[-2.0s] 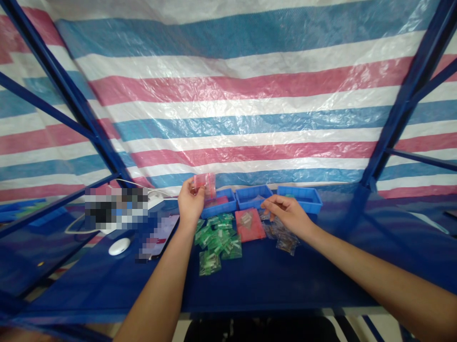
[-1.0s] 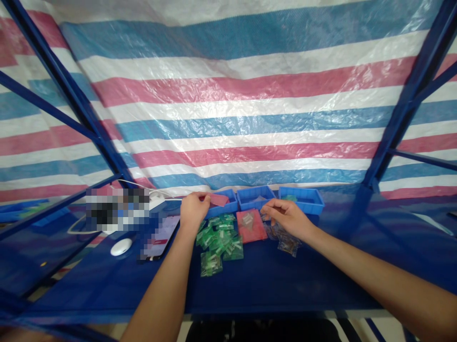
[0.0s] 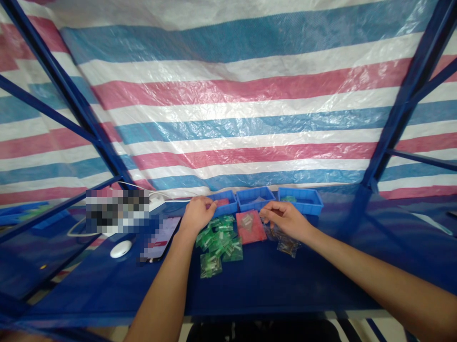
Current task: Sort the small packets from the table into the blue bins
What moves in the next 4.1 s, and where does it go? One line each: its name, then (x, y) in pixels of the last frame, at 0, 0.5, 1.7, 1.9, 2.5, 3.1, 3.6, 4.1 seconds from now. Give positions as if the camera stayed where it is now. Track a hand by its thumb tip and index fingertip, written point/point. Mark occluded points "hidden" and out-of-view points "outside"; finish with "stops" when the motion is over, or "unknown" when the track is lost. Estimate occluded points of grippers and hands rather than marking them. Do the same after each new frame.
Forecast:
green packet of small parts: hidden hidden hidden hidden hidden (225, 225) (215, 216) (257, 210)
left hand: (219, 202)/(217, 207) (224, 204)/(223, 209) (226, 202)/(224, 205) (226, 204)/(225, 207) (235, 209)/(238, 209) (229, 227)/(235, 217) (217, 214)/(222, 207) (252, 207)/(255, 193)
right hand: (263, 212)/(263, 217) (262, 212)/(263, 218) (261, 214)/(262, 219) (261, 214)/(262, 220) (261, 223)/(262, 228) (261, 226)/(261, 230) (261, 226)/(260, 229) (259, 222)/(257, 205)

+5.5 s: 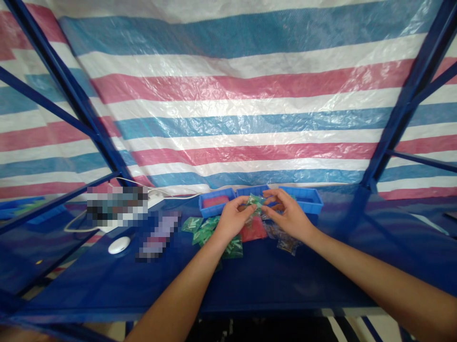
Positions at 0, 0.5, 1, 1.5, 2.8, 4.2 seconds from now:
left hand: (258, 205)/(258, 201) (262, 209)/(256, 199) (261, 213)/(255, 200) (262, 214)/(255, 204) (257, 204)/(250, 192) (263, 209)/(258, 198)
right hand: (264, 208)/(263, 196) (264, 209)/(264, 204) (262, 211)/(262, 207) (262, 212)/(260, 208) (267, 202)/(269, 200) (264, 209)/(262, 201)

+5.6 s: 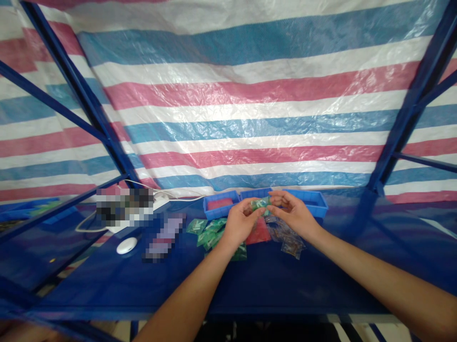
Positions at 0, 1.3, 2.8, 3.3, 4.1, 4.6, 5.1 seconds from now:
green packet of small parts: (261, 204) (260, 203) (259, 206) (269, 200) (266, 206) (268, 205) (260, 204)
right hand: (270, 208)/(269, 196) (269, 210)/(268, 204) (269, 209)/(267, 202) (274, 203)/(277, 203) (269, 211)/(268, 203) (270, 210)/(273, 205) (270, 208)/(269, 199)

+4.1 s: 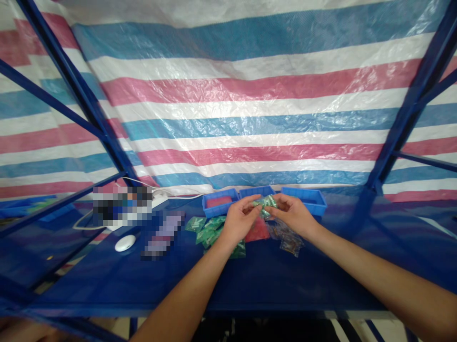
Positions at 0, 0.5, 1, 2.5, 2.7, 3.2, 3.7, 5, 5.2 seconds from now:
green packet of small parts: (266, 204) (268, 203) (259, 202) (283, 177) (284, 177) (297, 194) (290, 195) (292, 199) (292, 199)
left hand: (264, 208)/(262, 197) (270, 213)/(268, 201) (261, 206)/(260, 198) (246, 196)/(245, 191) (250, 198)/(249, 193) (261, 213)/(264, 206) (263, 221)/(266, 211) (263, 216)/(267, 214) (255, 208)/(264, 205)
right hand: (268, 209)/(267, 201) (269, 208)/(273, 203) (269, 206)/(268, 197) (287, 190)/(286, 177) (288, 189)/(286, 180) (290, 195)/(293, 198) (289, 194)/(294, 198) (267, 217)/(262, 212) (264, 232)/(258, 223)

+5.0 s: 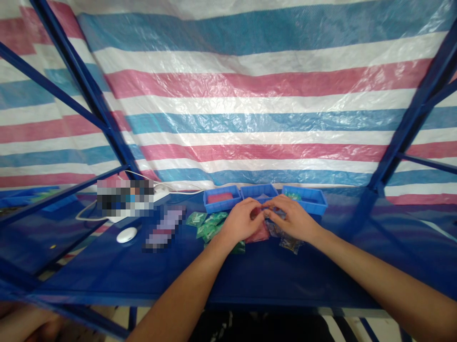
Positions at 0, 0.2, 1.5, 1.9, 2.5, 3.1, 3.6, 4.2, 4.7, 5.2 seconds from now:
pink packet of small parts: (260, 223) (259, 219) (266, 202) (271, 199) (277, 193) (264, 198) (275, 193) (265, 199) (273, 191) (254, 190)
left hand: (264, 213)/(268, 211) (256, 204)/(265, 201) (260, 200)/(262, 199) (261, 199)/(262, 197) (269, 208)/(266, 199) (264, 201)/(264, 201) (267, 205)/(263, 200) (263, 201)/(265, 200) (269, 208)/(269, 199) (248, 193)/(249, 189)
right hand: (268, 213)/(263, 208) (265, 228)/(259, 219) (277, 195)/(274, 195) (275, 199)/(274, 197) (277, 196)/(280, 197) (275, 198)/(275, 191) (279, 195)/(280, 196) (275, 199)/(275, 190) (275, 198)/(274, 198) (277, 195)/(272, 197)

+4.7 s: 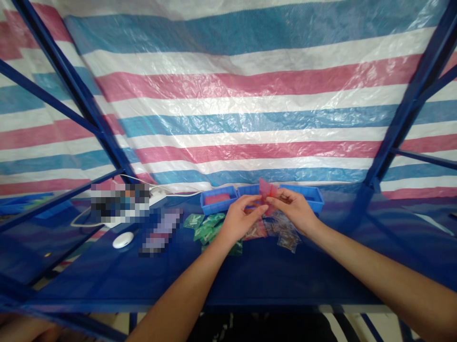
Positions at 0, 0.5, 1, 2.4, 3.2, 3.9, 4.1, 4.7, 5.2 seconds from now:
pink packet of small parts: (267, 191) (249, 191) (212, 185) (224, 197) (224, 196) (219, 197) stops
left hand: (265, 208)/(265, 200) (243, 193)/(245, 189) (206, 185)/(203, 179) (233, 202)/(229, 197) (235, 205)/(232, 197) (243, 209)/(244, 212) (241, 206)/(243, 208) (225, 245)/(215, 218) (237, 241)/(232, 219)
right hand: (271, 198)/(270, 197) (272, 195)/(268, 197) (270, 197)/(266, 198) (266, 203)/(263, 202) (266, 202)/(263, 203) (266, 203)/(264, 204) stops

